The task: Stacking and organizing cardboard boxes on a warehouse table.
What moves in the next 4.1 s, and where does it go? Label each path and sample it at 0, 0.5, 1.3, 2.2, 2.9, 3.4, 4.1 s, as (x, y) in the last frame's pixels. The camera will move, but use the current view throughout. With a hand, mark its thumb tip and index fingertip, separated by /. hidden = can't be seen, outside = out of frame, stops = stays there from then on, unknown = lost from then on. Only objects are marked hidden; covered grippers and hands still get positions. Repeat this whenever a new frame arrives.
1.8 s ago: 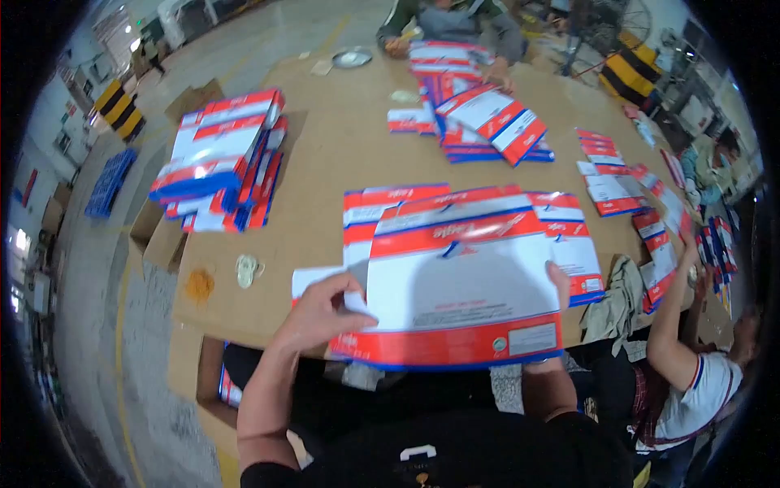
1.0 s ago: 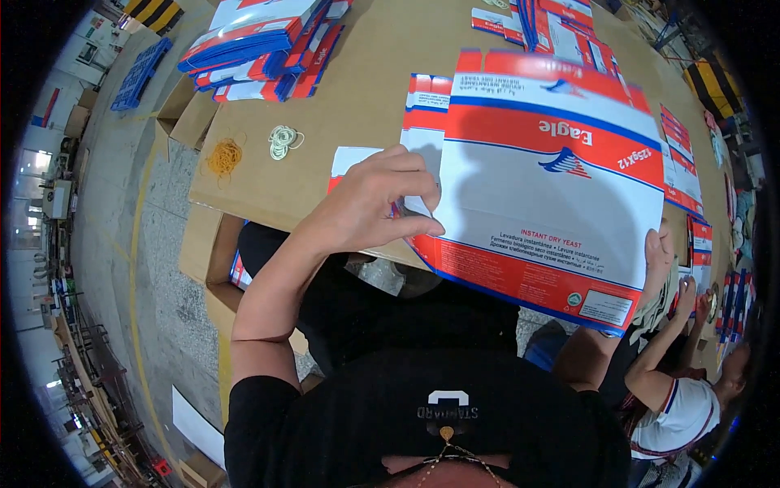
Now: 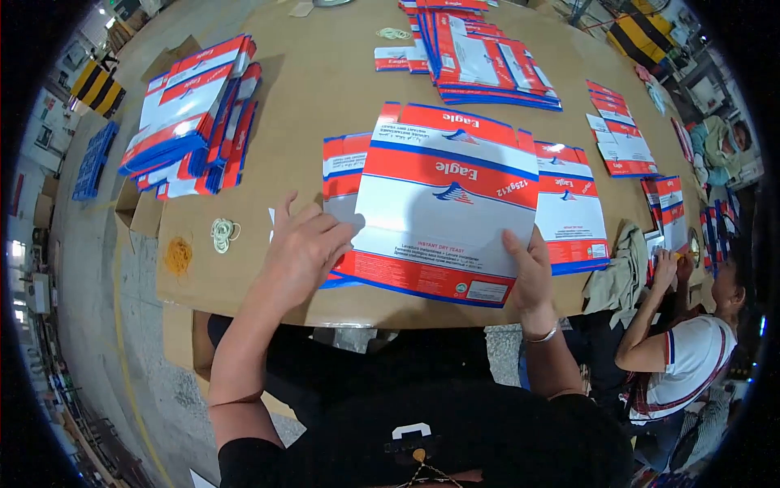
flat red-white-blue Eagle carton: (447, 207) (504, 52) (493, 61) stops
flat red-white-blue Eagle carton: (342, 177) (342, 177) (401, 208) (425, 225) (452, 223) (458, 239) (455, 261)
left hand: (341, 249)/(339, 241) (337, 265)/(320, 215) (320, 251)/(297, 224) (335, 280)/(317, 258) (351, 269)/(343, 253) (358, 280)/(355, 265) (336, 290)/(322, 277)
right hand: (507, 234)/(505, 213) (528, 78)/(531, 71) (465, 228)/(472, 199) (542, 223)/(520, 209) (561, 244)/(533, 226) (561, 225)/(513, 214) (548, 235)/(519, 233)

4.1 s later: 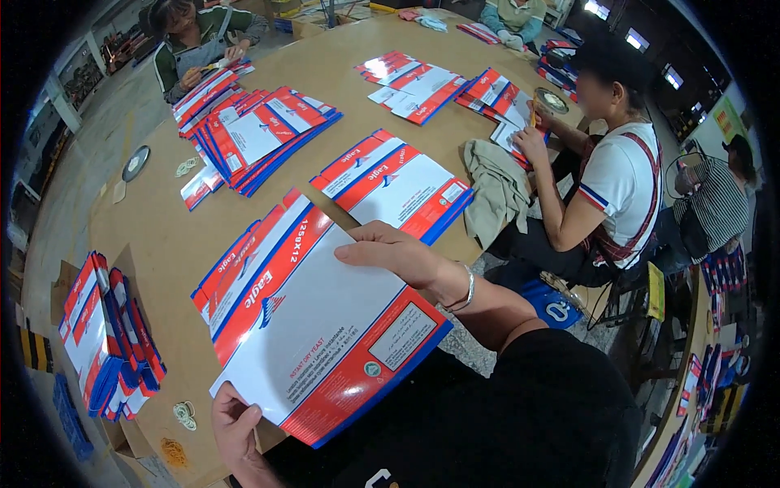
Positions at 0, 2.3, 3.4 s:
flat red-white-blue Eagle carton: (314, 323) (272, 290) (245, 245)
left hand: (255, 407)/(245, 404) (278, 410)/(256, 410) (212, 342)/(208, 337)
right hand: (336, 256)/(324, 271) (314, 227)/(299, 230) (310, 240)/(302, 239)

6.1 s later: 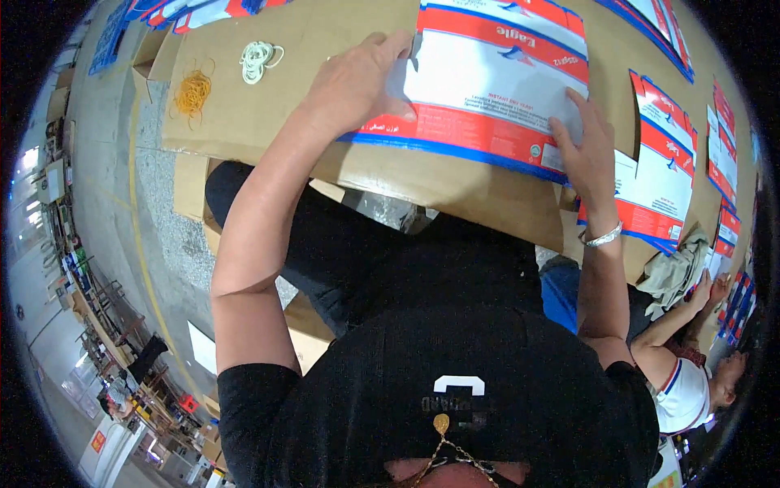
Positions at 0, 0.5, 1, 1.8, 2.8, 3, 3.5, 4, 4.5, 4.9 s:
flat red-white-blue Eagle carton: (497, 83) (531, 115) (563, 88) (621, 56) (654, 4) stops
flat red-white-blue Eagle carton: hidden hidden hidden (532, 91) (532, 91) (517, 70) (567, 76) (626, 92) (581, 110) (671, 160)
left hand: (403, 109)/(400, 55) (387, 128)/(369, 96) (375, 126)/(378, 104) (391, 103)/(387, 32) (395, 137)/(394, 58) (394, 131)/(388, 56) (396, 111)/(381, 74) (399, 109)/(383, 85) (411, 142)/(393, 121) (407, 133)/(387, 109)
right hand: (554, 123)/(573, 94) (645, 149)/(639, 108) (645, 148)/(646, 117) (647, 123)/(642, 102) (558, 125)/(575, 92) (549, 134)/(570, 100) (628, 133)/(612, 113) (660, 173)/(644, 141) (641, 147)/(614, 123) (688, 209)/(656, 147)

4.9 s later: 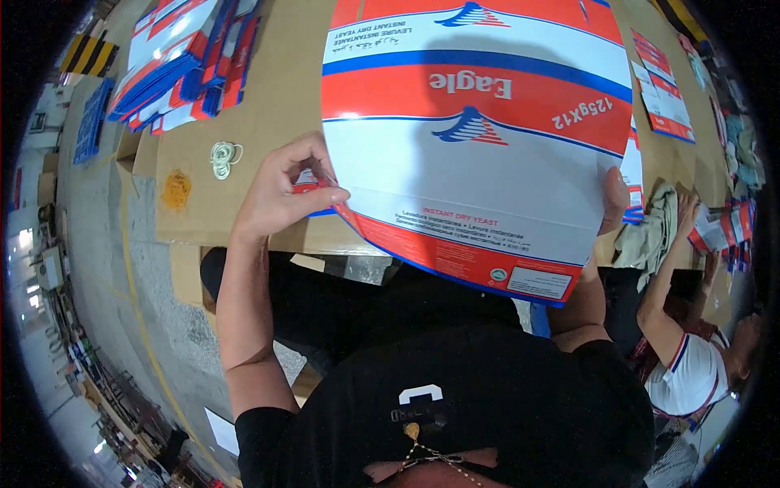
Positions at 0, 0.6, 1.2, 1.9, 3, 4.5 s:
flat red-white-blue Eagle carton: (473, 146) (458, 132) (473, 119) (475, 119) (474, 108) (591, 145)
left hand: (345, 198)/(327, 182) (362, 198)/(342, 184) (371, 191)/(358, 181) (372, 191)/(361, 179) (372, 173)/(363, 156) (526, 222)/(542, 186)
right hand: (613, 170)/(568, 130) (586, 133)/(572, 119) (576, 137)/(561, 128) (572, 137)/(556, 127) (569, 124)/(551, 112) (633, 148)/(638, 152)

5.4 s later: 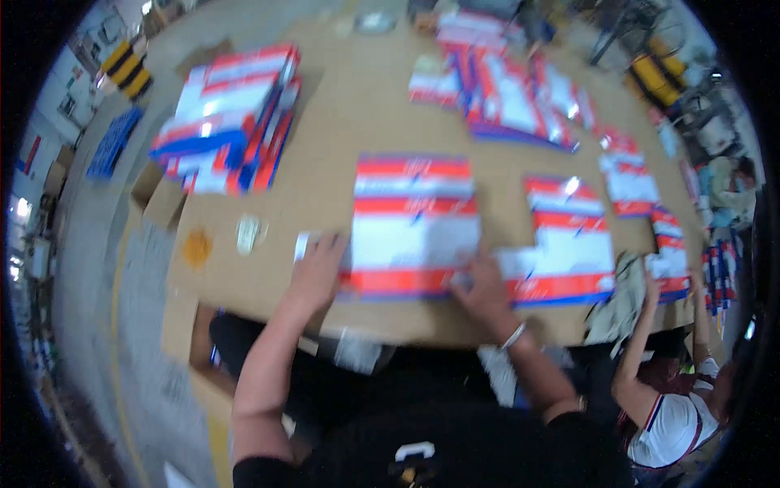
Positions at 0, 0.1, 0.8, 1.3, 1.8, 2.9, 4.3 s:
flat red-white-blue Eagle carton: (414, 227) (414, 227) (414, 227) (423, 219) (446, 207) (434, 210) (430, 212)
left hand: (351, 290)/(346, 236) (352, 296)/(344, 240) (356, 282)/(342, 227) (351, 272)/(343, 253) (350, 264)/(335, 253) (344, 265)/(331, 257) (349, 270)/(341, 265)
right hand: (451, 284)/(464, 255) (447, 285)/(462, 257) (448, 280)/(462, 247) (478, 252)/(484, 229) (508, 264)/(517, 241) (485, 260)/(490, 246) (481, 255)/(485, 243)

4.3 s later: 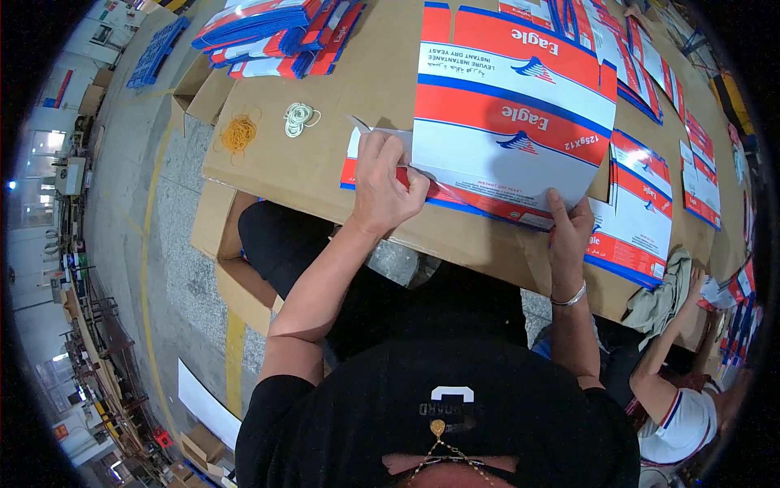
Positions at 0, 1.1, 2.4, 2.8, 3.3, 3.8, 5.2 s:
flat red-white-blue Eagle carton: (512, 128) (514, 126) (522, 109) (614, 32) (598, 42) stops
flat red-white-blue Eagle carton: hidden hidden (481, 140) (481, 140) (481, 140) (488, 145) (530, 147)
left hand: (407, 172)/(400, 165) (400, 167)/(405, 162) (393, 130)/(400, 117) (388, 174)/(386, 119) (387, 200)/(399, 132) (390, 177)/(384, 144) (414, 200)/(399, 179)
right hand: (552, 192)/(556, 182) (556, 188)/(560, 179) (570, 212)/(562, 177) (632, 103)/(639, 98) (522, 169)/(539, 134) (550, 169)/(581, 147) (624, 209)/(633, 175)

